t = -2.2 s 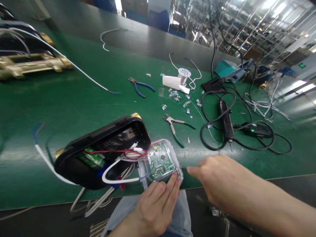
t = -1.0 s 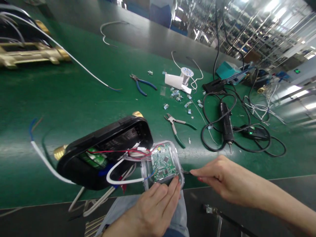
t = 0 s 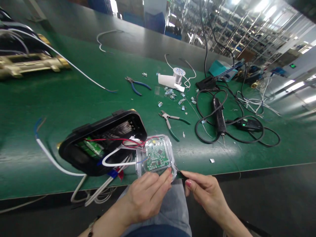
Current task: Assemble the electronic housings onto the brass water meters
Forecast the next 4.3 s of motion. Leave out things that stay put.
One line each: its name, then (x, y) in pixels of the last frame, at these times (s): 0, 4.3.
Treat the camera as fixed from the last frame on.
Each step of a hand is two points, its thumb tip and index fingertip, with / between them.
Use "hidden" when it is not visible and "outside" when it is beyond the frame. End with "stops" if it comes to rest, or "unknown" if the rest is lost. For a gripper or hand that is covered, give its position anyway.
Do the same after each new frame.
clear cover with green circuit board: (156, 157) (154, 192)
right hand: (186, 182)/(179, 172) (153, 186)/(149, 145)

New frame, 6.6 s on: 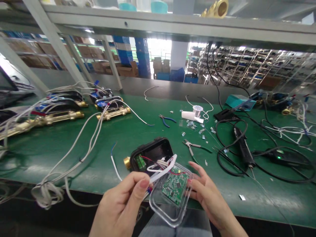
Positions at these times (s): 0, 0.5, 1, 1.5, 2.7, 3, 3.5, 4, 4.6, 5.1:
brass water meter with black housing: (151, 155) (151, 155) (151, 155) (151, 155) (154, 161) stops
clear cover with green circuit board: (172, 192) (167, 199) stops
white rubber gasket: hidden (152, 158) (159, 157) (153, 161) stops
right hand: (189, 178)/(190, 163) (179, 170)/(178, 177) (177, 150)/(174, 151) (173, 150)/(171, 151) (175, 155)/(176, 157) (173, 153)/(175, 157) (172, 151)/(175, 152) (169, 141)/(167, 141) (161, 144)/(164, 139) (173, 152)/(169, 147)

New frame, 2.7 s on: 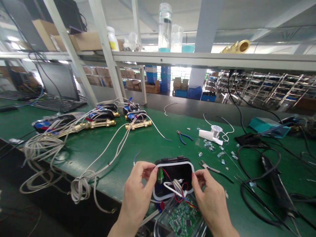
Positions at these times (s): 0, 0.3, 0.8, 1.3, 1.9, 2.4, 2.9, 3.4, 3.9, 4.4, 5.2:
white cable with blue wire ends: (167, 185) (167, 185) (167, 185) (167, 185) (167, 185) (167, 185) (167, 185) (167, 185) (167, 185) (167, 185) (163, 201)
left hand: (157, 168)/(155, 169) (157, 169)/(155, 170) (157, 167)/(160, 159) (160, 164)/(161, 160) (170, 160)/(166, 160) (157, 174)/(155, 163) (163, 193)/(158, 170) (162, 192)/(158, 170) (163, 194)/(159, 170) (159, 194)/(151, 170) (161, 208)/(164, 205)
right hand: (193, 175)/(194, 178) (191, 172)/(192, 178) (191, 170)/(193, 172) (188, 159)/(186, 158) (180, 160)/(182, 156) (191, 171)/(187, 165) (188, 188)/(186, 174) (190, 181)/(183, 175) (189, 187)/(185, 179) (201, 197)/(200, 193) (183, 199)/(185, 179)

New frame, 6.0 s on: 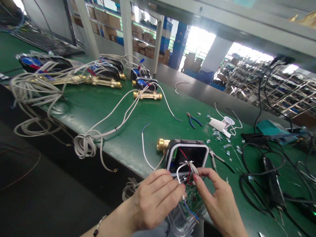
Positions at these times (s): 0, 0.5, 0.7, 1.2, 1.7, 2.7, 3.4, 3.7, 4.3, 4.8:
white cable with blue wire ends: (179, 172) (174, 163) (174, 162) (183, 165) (180, 164) (182, 168) (181, 173) (185, 174) (187, 174) (192, 174)
left hand: (180, 198)/(187, 191) (173, 181)/(179, 175) (174, 178)/(179, 172) (180, 171)/(183, 173) (186, 177)/(189, 174) (180, 168)/(182, 173) (177, 168)/(177, 176) (179, 169)/(182, 173) (179, 171)/(187, 170) (193, 177)/(192, 152)
right hand: (196, 177)/(195, 177) (198, 165)/(196, 174) (199, 164)/(198, 175) (195, 170)/(189, 173) (192, 172)/(190, 179) (198, 169)/(192, 174) (198, 169)/(191, 175) (193, 173)/(190, 184) (197, 170)/(195, 176) (199, 171)/(197, 174)

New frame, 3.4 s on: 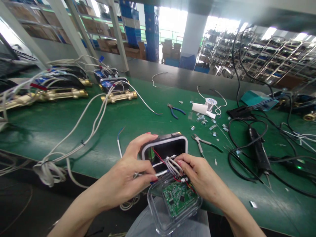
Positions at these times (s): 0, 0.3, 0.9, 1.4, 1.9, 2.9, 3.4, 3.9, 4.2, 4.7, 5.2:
brass water meter with black housing: (164, 152) (164, 152) (166, 153) (166, 153) (167, 151) (168, 139) (170, 140) (172, 144) stops
white rubber gasket: (164, 155) (164, 155) (167, 157) (167, 156) (169, 153) (170, 141) (171, 142) (173, 145) (172, 147) (171, 144) (170, 145)
white cable with blue wire ends: (160, 173) (162, 173) (165, 172) (173, 170) (193, 160) (170, 156) (172, 154) (173, 153) (174, 153) (186, 145) (192, 151)
left hand: (153, 170)/(154, 178) (153, 170)/(158, 173) (153, 173)/(163, 168) (173, 173)/(163, 148) (168, 166)/(167, 140) (166, 157)/(169, 120) (168, 158)/(169, 121) (171, 162)/(174, 123) (171, 162)/(174, 124) (170, 161)/(174, 123) (172, 161)/(177, 124)
right hand: (178, 163)/(172, 171) (171, 170)/(170, 182) (176, 164)/(176, 171) (178, 164)/(178, 168) (202, 163)/(202, 167) (181, 142)/(183, 157) (182, 145)/(186, 159) unknown

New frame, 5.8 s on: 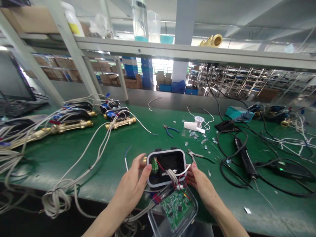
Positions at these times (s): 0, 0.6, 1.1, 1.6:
brass water meter with black housing: (166, 167) (152, 152) (172, 164) (180, 161)
clear cover with green circuit board: (174, 211) (119, 200) (130, 209) (147, 185)
white rubber gasket: (166, 169) (143, 151) (158, 166) (163, 165)
white cable with blue wire ends: (184, 171) (131, 142) (143, 162) (148, 163)
left hand: (151, 167)/(148, 155) (132, 163)/(142, 162) (133, 189)/(157, 191) (137, 186)/(135, 159)
right hand: (192, 163)/(180, 170) (194, 161)/(193, 155) (181, 157)/(179, 157) (187, 154)/(189, 156)

